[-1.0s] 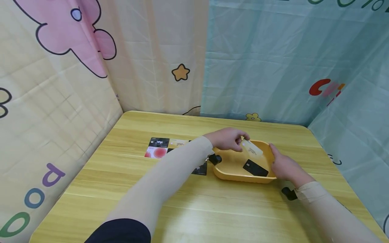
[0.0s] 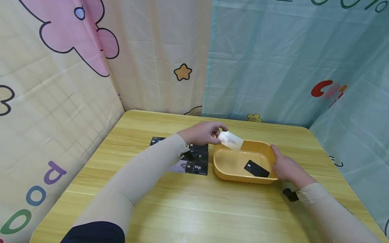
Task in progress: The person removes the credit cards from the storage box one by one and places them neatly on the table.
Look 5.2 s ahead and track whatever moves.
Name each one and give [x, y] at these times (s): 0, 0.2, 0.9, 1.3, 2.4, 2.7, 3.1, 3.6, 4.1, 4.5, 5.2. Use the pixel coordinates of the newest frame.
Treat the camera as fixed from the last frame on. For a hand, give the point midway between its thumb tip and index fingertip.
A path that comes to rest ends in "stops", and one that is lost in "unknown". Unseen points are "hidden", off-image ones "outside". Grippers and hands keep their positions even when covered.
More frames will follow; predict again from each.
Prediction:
gold credit card: [230, 140] [223, 139] [190, 141] [176, 143] [153, 161] stops
left hand: [224, 137] [216, 136] [183, 139] [167, 142] [144, 160] stops

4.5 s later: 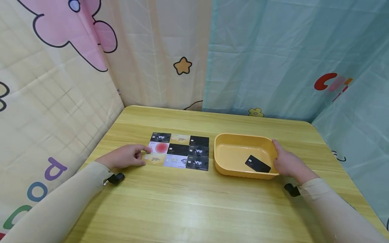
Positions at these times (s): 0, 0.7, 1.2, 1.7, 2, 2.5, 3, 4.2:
left hand: [146, 160] [146, 160] [147, 156] [169, 139] [193, 135] [224, 136] [244, 145] [252, 162]

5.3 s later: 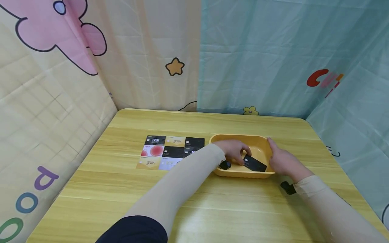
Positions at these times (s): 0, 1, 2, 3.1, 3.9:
plain black credit card: [255, 164] [255, 161] [256, 155] [212, 117] [196, 129]
left hand: [247, 162] [249, 157] [250, 150] [204, 116] [189, 129]

